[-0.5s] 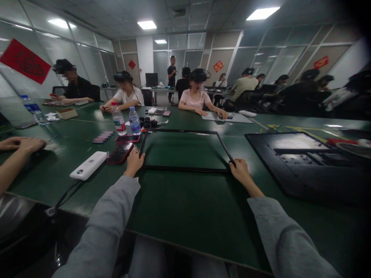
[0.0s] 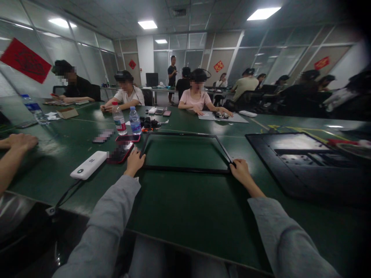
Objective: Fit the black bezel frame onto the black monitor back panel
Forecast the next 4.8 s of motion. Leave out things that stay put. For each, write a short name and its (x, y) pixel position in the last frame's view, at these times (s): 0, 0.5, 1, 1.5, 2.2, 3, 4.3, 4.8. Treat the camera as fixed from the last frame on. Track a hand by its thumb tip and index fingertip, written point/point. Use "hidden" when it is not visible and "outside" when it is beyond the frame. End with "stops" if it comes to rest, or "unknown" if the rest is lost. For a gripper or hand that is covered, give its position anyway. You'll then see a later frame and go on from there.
black bezel frame: (185, 152) (185, 154) (185, 154) (185, 154) (185, 155) (185, 154) (184, 157) (179, 157)
black monitor back panel: (310, 161) (310, 161) (310, 161) (310, 161) (310, 161) (310, 161) (310, 161) (291, 162)
left hand: (182, 154)/(179, 151) (182, 154)/(179, 150) (181, 154)/(181, 150) (181, 154)/(181, 150) (181, 154)/(181, 150) (181, 154)/(181, 151) (196, 169)/(192, 160) (195, 168)/(189, 164)

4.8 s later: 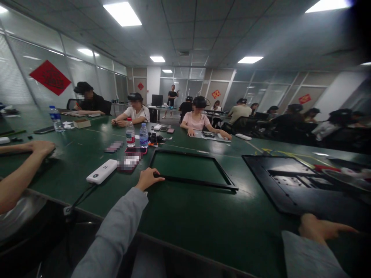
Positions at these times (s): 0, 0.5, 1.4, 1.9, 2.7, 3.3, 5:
black bezel frame: (189, 168) (192, 153) (201, 153) (200, 159) (195, 162) (195, 161) (197, 169)
black monitor back panel: (287, 179) (268, 176) (201, 157) (201, 157) (197, 161) (198, 161) (198, 169)
left hand: (203, 178)/(197, 175) (202, 170)/(196, 169) (205, 171)/(200, 167) (209, 175)/(205, 172) (190, 162)/(187, 160) (191, 160)/(187, 156) (191, 161)/(190, 158)

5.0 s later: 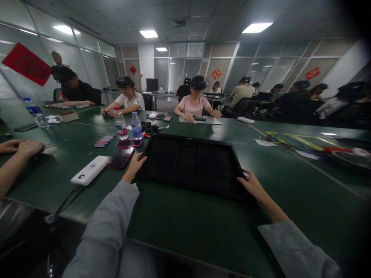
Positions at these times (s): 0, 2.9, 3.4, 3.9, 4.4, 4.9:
black bezel frame: (191, 164) (213, 145) (195, 151) (191, 148) (186, 160) (185, 161)
black monitor back panel: (191, 164) (301, 167) stops
left hand: (184, 155)/(183, 151) (185, 152)/(178, 146) (186, 150)/(186, 153) (182, 149)/(181, 150) (180, 158)/(180, 157) (179, 161)/(181, 161)
right hand: (277, 176)/(280, 168) (300, 166)/(322, 156) (277, 169)/(281, 162) (273, 169)/(273, 165) (271, 173)/(271, 171) (271, 173)/(271, 172)

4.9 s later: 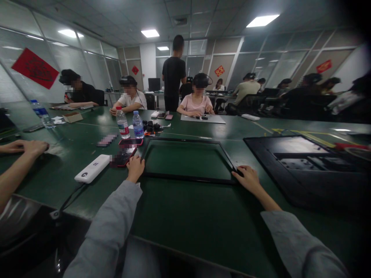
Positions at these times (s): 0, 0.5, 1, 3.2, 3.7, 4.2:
black bezel frame: (187, 159) (186, 161) (185, 159) (199, 127) (194, 135) (192, 149)
black monitor back panel: (306, 165) (306, 165) (306, 165) hidden (188, 151) (188, 151)
left hand: (181, 159)/(183, 159) (182, 160)/(183, 159) (184, 158)/(184, 153) (192, 154)/(187, 154) (194, 157)/(187, 156) (197, 164)/(191, 159)

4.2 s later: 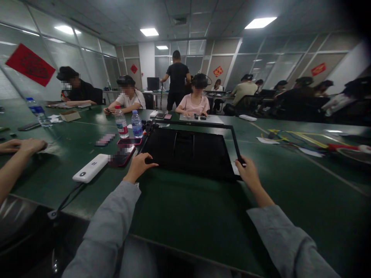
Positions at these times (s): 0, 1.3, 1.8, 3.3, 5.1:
black bezel frame: (191, 148) (181, 155) (163, 170) (160, 172) (166, 174)
black monitor back panel: (187, 151) (180, 157) (159, 177) (156, 179) (164, 178)
left hand: (196, 164)/(190, 159) (177, 159)/(175, 154) (164, 178)/(164, 170) (163, 174)/(163, 170) (166, 173)/(164, 167)
right hand: (275, 160)/(275, 156) (271, 167)/(269, 159) (279, 191)/(275, 177) (279, 189)/(277, 181) (279, 187)/(282, 177)

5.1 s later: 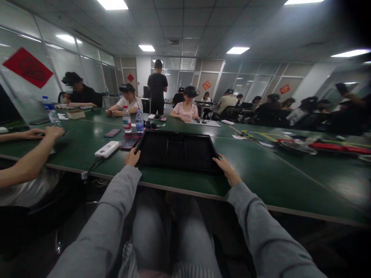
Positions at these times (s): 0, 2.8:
black bezel frame: (177, 150) (183, 140)
black monitor back panel: (177, 151) (273, 156)

